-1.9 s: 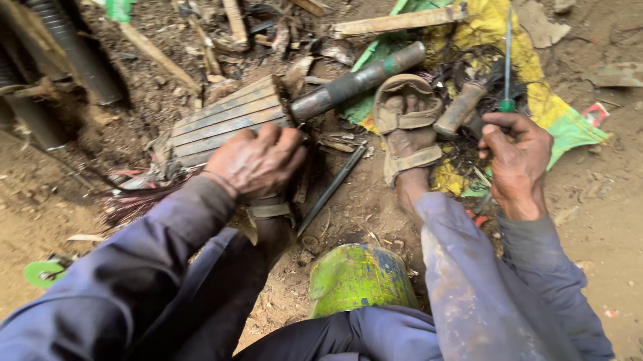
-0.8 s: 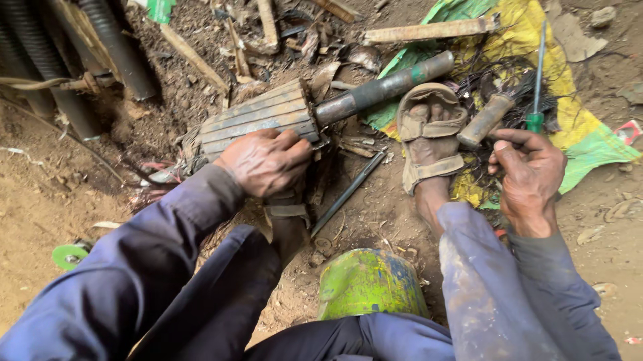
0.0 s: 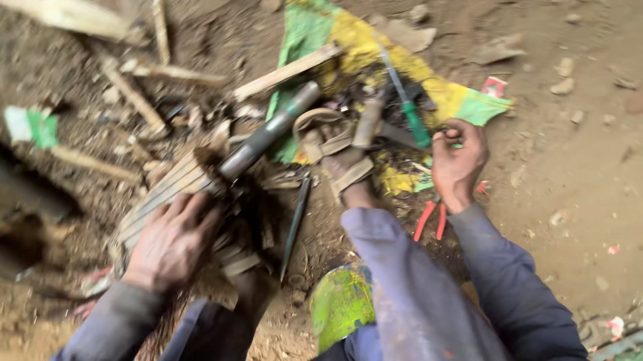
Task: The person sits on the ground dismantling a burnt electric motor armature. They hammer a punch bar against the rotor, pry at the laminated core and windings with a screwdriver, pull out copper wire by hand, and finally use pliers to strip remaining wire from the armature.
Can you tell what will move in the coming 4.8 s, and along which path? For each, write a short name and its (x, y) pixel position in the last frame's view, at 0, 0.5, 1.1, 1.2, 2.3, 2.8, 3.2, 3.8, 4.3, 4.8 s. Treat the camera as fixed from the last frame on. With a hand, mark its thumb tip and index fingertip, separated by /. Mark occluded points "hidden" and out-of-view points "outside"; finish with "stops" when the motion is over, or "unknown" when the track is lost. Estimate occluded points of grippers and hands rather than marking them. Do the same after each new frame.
red-handled pliers: (433, 212) (432, 212) (481, 199) (503, 190) (275, 235) (274, 235) (267, 239) (268, 255) (245, 293) (266, 222)
motor armature with copper windings: (171, 201) (171, 201) (171, 201) (171, 201) (171, 201) (171, 201) (171, 201) (171, 201) (171, 201) (205, 191)
left hand: (201, 233)/(220, 200) (147, 253)/(153, 223) (274, 285)/(281, 266) (296, 284)/(303, 261) (302, 240)/(297, 231) (308, 259)/(308, 228) (283, 220)/(311, 223) (339, 183)/(339, 187) (314, 230)/(319, 233) (261, 206)/(256, 203)
right hand: (436, 136)/(445, 125) (424, 208)/(444, 205) (499, 200)/(505, 187) (517, 189)/(519, 175) (304, 212)/(309, 224) (300, 240)/(314, 205) (316, 223)/(340, 208) (311, 253)/(306, 227) (308, 257)/(329, 253) (324, 190)/(333, 189)

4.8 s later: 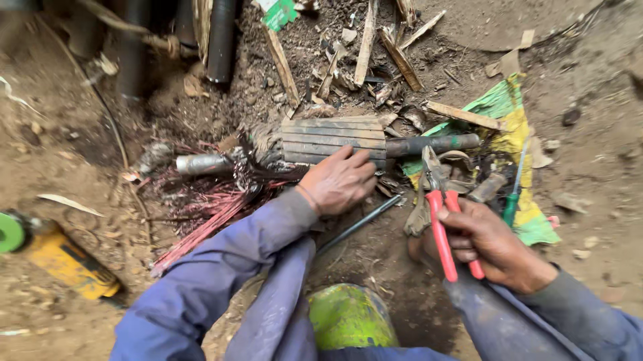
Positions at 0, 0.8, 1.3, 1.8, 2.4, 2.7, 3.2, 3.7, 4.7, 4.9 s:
red-handled pliers: (442, 203) (443, 199) (449, 203) (442, 196) (433, 200) (436, 187) (414, 186) (369, 236) (352, 229) (344, 226)
motor armature with copper windings: (330, 145) (325, 145) (326, 148) (319, 148) (323, 151) (323, 156) (328, 157) (329, 163) stops
left hand: (361, 189)/(358, 184) (339, 165)/(328, 165) (314, 187)/(307, 187) (350, 210)/(347, 206) (282, 187)/(274, 174) (280, 201)/(273, 186) (296, 207)/(292, 193) (364, 308)/(344, 270) (406, 284)/(394, 266) (397, 246)/(370, 239)
right hand: (439, 211)/(440, 214) (438, 216)/(432, 215) (445, 225)/(438, 215) (440, 217)/(434, 204) (439, 226)/(441, 210) (467, 226)/(442, 197) (443, 227)/(422, 195) (380, 258)/(375, 246) (347, 244)/(344, 237) (344, 252)/(346, 242)

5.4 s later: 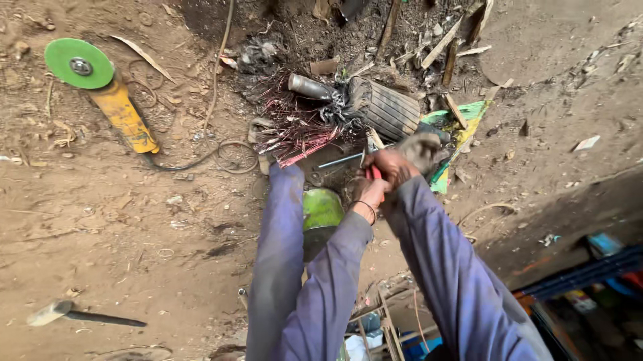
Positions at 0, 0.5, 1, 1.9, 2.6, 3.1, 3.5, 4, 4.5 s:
red-handled pliers: (371, 171) (362, 174) (351, 187) (376, 189) (384, 182) (396, 171) (380, 179) (378, 176) (332, 180)
left hand: (393, 179)/(382, 165) (377, 182)/(374, 182) (362, 208)/(359, 193) (362, 138)/(363, 144) (349, 131)/(348, 136) (347, 137)/(344, 139) (402, 167)/(397, 170) (391, 169)/(383, 172) (345, 165)/(336, 169)
right hand: (353, 162)/(353, 167) (345, 165)/(345, 171) (338, 174)/(336, 179) (368, 187)/(365, 186) (376, 168)/(373, 171) (380, 159)/(377, 167) (362, 165)/(358, 164) (354, 162)/(356, 167) (329, 158)/(332, 163)

